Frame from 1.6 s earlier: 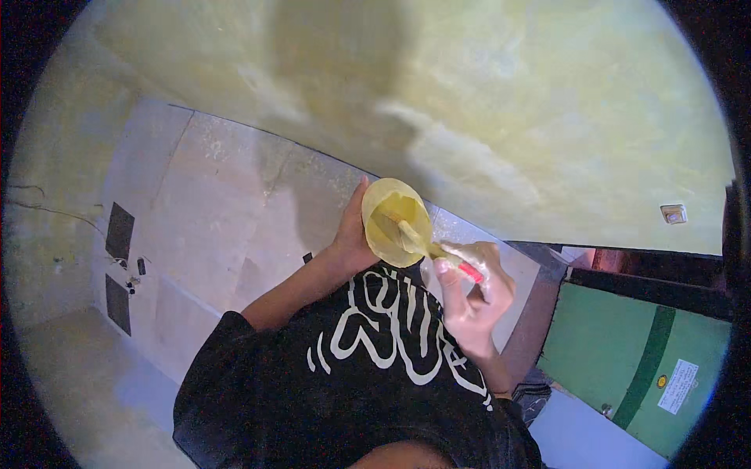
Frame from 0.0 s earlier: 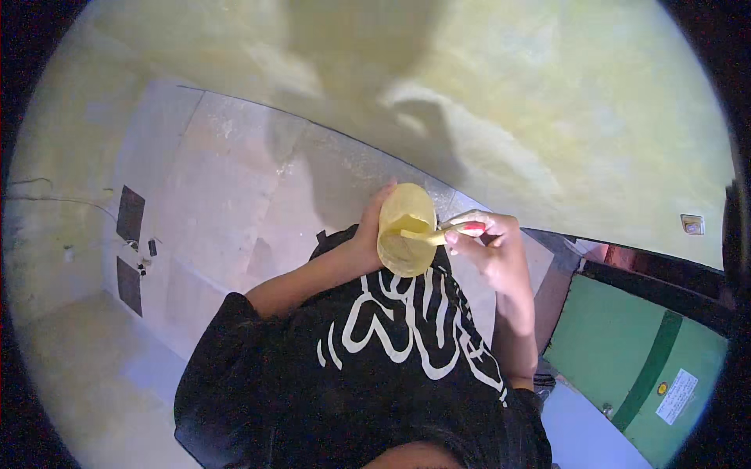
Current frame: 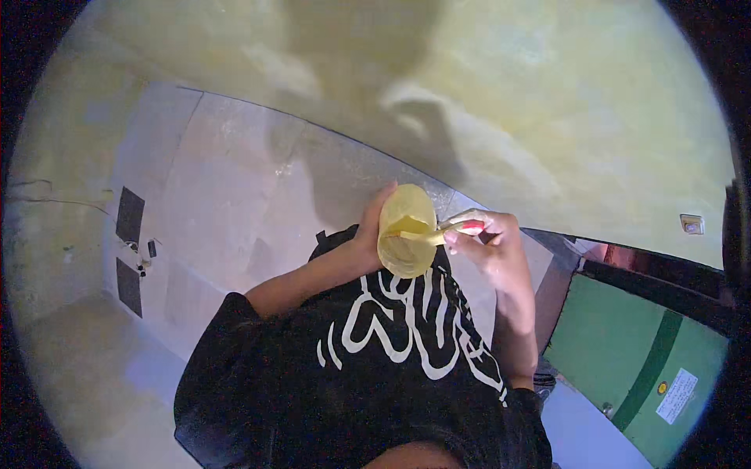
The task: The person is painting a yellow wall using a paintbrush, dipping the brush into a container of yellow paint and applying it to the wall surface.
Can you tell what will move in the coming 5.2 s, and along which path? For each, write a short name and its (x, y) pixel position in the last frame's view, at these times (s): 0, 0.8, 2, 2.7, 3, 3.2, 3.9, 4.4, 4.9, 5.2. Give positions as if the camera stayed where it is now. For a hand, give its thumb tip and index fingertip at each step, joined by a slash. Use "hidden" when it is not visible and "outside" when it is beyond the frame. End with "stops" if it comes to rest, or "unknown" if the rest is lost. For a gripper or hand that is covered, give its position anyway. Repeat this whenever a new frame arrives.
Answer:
yellow paint container: (406, 230) (431, 208) (371, 224) (372, 236) (372, 236) (377, 234) (384, 211) (370, 201) (394, 187) (428, 178)
paintbrush with red-tipped handle: (434, 237) (470, 203) (398, 250) (402, 241) (402, 241) (406, 240) (442, 227) (471, 185) hidden hidden
left hand: (392, 181)/(424, 199) (413, 162)/(446, 179) (337, 180)/(386, 188) (342, 191)/(383, 201) (340, 191)/(383, 201) (343, 189)/(388, 199) (347, 181)/(401, 190) (347, 178)/(375, 180) (376, 170)/(403, 178) (400, 157)/(429, 165)
right hand: (448, 236)/(446, 232) (483, 213)/(482, 197) (415, 262)/(419, 251) (419, 241)/(417, 234) (421, 240)/(418, 233) (427, 239)/(424, 234) (481, 232)/(476, 231) (510, 222)/(502, 219) unknown

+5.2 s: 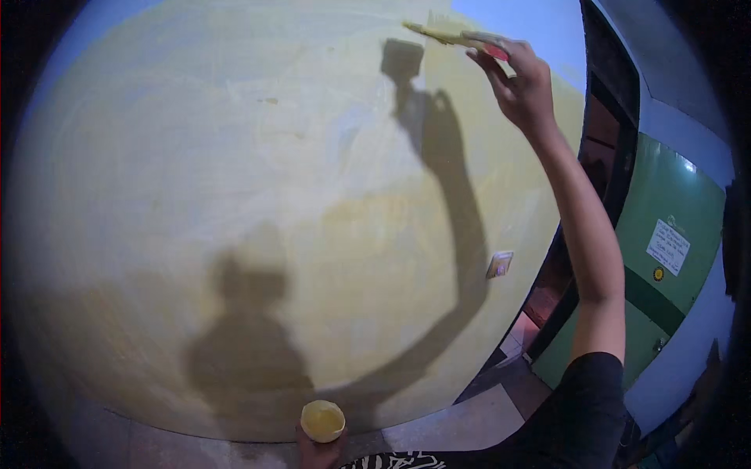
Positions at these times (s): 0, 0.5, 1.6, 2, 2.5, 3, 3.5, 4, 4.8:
yellow paint container: (323, 421) (342, 410) (341, 418) (333, 420) (322, 432) (291, 453) (292, 448) (300, 450) (297, 433)
paintbrush with red-tipped handle: (455, 39) (435, 60) (430, 158) (432, 19) (425, 191) (444, 65) (426, 226) (427, 198) (390, 65)
left hand: (300, 419)/(319, 414) (321, 408)/(342, 404) (313, 418)/(338, 409) (304, 419)/(331, 412) (292, 429)/(318, 423) (272, 454)/(292, 442) (265, 444)/(290, 439) (279, 443)/(301, 441) (277, 426)/(298, 424)
right hand: (475, 55)/(472, 36) (449, 79)/(445, 62) (453, 181)/(442, 164) (459, 43)/(450, 28) (446, 213)/(433, 197) (462, 92)/(455, 75) (445, 245)/(435, 229) (444, 220)/(438, 204) (407, 84)/(400, 71)

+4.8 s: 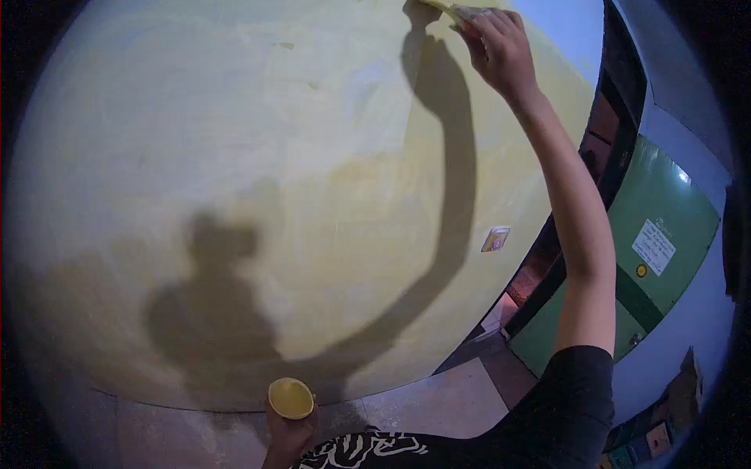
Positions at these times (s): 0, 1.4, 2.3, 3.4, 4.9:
yellow paint container: (290, 399) (296, 400) (266, 431) (273, 427) (276, 431)
paintbrush with red-tipped handle: (451, 12) (400, 178) (455, 134) (414, 178) (378, 166)
left hand: (269, 392)/(291, 389) (272, 395)/(293, 390) (245, 427)/(265, 422) (256, 419)/(275, 418) (258, 422)/(279, 419)
right hand: (462, 33)/(461, 20) (421, 203)/(410, 187) (462, 145)/(456, 159) (414, 180)/(424, 183) (381, 172)/(368, 187)

